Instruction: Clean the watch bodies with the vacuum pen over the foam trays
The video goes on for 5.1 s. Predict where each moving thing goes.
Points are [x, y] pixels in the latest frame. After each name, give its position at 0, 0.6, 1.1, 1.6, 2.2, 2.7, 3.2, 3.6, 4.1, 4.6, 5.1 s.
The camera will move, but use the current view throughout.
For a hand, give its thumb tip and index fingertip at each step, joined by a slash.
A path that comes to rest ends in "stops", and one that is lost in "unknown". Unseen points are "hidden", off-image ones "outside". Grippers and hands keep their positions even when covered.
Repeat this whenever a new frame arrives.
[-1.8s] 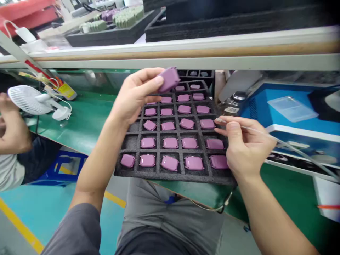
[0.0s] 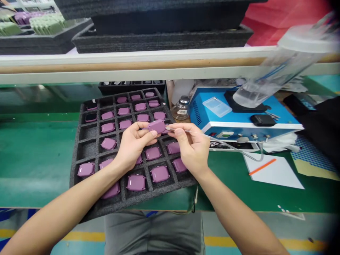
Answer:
vacuum pen with clear tube: [170, 128] [170, 127] [170, 127] [171, 128] [171, 124] [172, 124] [172, 124] [172, 124] [172, 124] [173, 127] [168, 135]
purple watch body: [157, 127] [158, 128] [159, 128] [159, 128] [157, 125] [157, 125] [158, 125] [158, 125] [157, 125] [158, 127] [87, 152]
left hand: [162, 132]/[151, 127] [162, 133]/[152, 129] [162, 134]/[152, 129] [163, 135]/[153, 129] [164, 132]/[152, 126] [164, 132]/[152, 126] [165, 131]/[153, 125] [164, 132]/[153, 126] [165, 132]/[153, 126] [164, 134]/[155, 129] [85, 150]/[85, 145]
right hand: [177, 129]/[171, 128] [176, 129]/[171, 128] [176, 129]/[171, 128] [176, 129]/[171, 127] [176, 126]/[170, 124] [176, 126]/[171, 124] [176, 126]/[170, 124] [176, 126]/[170, 124] [177, 125]/[170, 125] [179, 131]/[172, 129] [174, 135]/[170, 134]

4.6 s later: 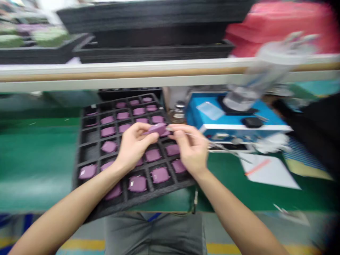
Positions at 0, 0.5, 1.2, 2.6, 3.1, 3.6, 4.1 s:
vacuum pen with clear tube: [171, 129] [167, 137] [167, 138] [169, 131] [170, 130] [170, 128] [170, 127]
purple watch body: [157, 130] [88, 155] stops
purple watch body: [91, 122] [91, 122] [95, 124] [157, 130] [158, 129] [162, 126] [162, 126]
left hand: [163, 135]/[154, 131] [87, 152]/[87, 147] [98, 125]/[103, 122] [162, 136]/[154, 133] [163, 138]/[154, 133] [164, 135]/[153, 130] [163, 136]/[153, 130]

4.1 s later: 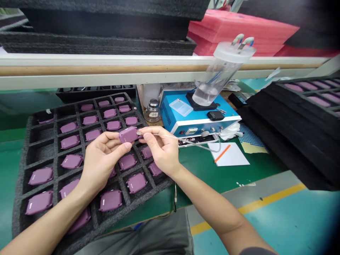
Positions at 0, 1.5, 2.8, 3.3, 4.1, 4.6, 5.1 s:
vacuum pen with clear tube: [141, 133] [141, 133] [138, 146] [137, 146] [139, 138] [137, 140] [136, 140]
purple watch body: [129, 135] [129, 135] [47, 160] [44, 153] stops
purple watch body: [46, 118] [46, 118] [46, 118] [70, 125] [131, 140] [130, 142] [130, 142]
left hand: [134, 144]/[123, 138] [134, 144]/[124, 138] [46, 162]/[43, 153] unknown
right hand: [144, 134]/[141, 133] [144, 134]/[140, 133] [142, 145]/[141, 143] [141, 145]/[142, 145] [144, 138]/[140, 136] [141, 141]/[137, 139] [141, 141]/[137, 140]

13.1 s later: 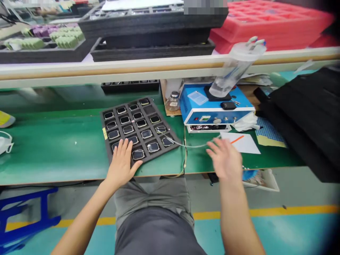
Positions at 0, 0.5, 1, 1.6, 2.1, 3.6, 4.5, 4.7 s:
vacuum pen with clear tube: [169, 139] [163, 130] [165, 110] [170, 118] [166, 123] [167, 122] [160, 118] [159, 118]
green watch body: [160, 129] [160, 130] [160, 131] [159, 125] [159, 122] [159, 120] [160, 116] [160, 116]
left hand: [140, 161]/[132, 142] [157, 138]/[157, 136] [159, 134]/[161, 132] [157, 126]/[159, 121] [162, 124]/[157, 118] [162, 122]/[156, 121] [162, 120]/[156, 114] [162, 121]/[156, 114]
right hand: [218, 134]/[211, 136] [205, 122]/[188, 131] [172, 117]/[170, 114] [176, 118]/[175, 117] [170, 121]/[167, 121] [171, 120]/[167, 119] [170, 114]/[166, 115] [170, 114]/[166, 115]

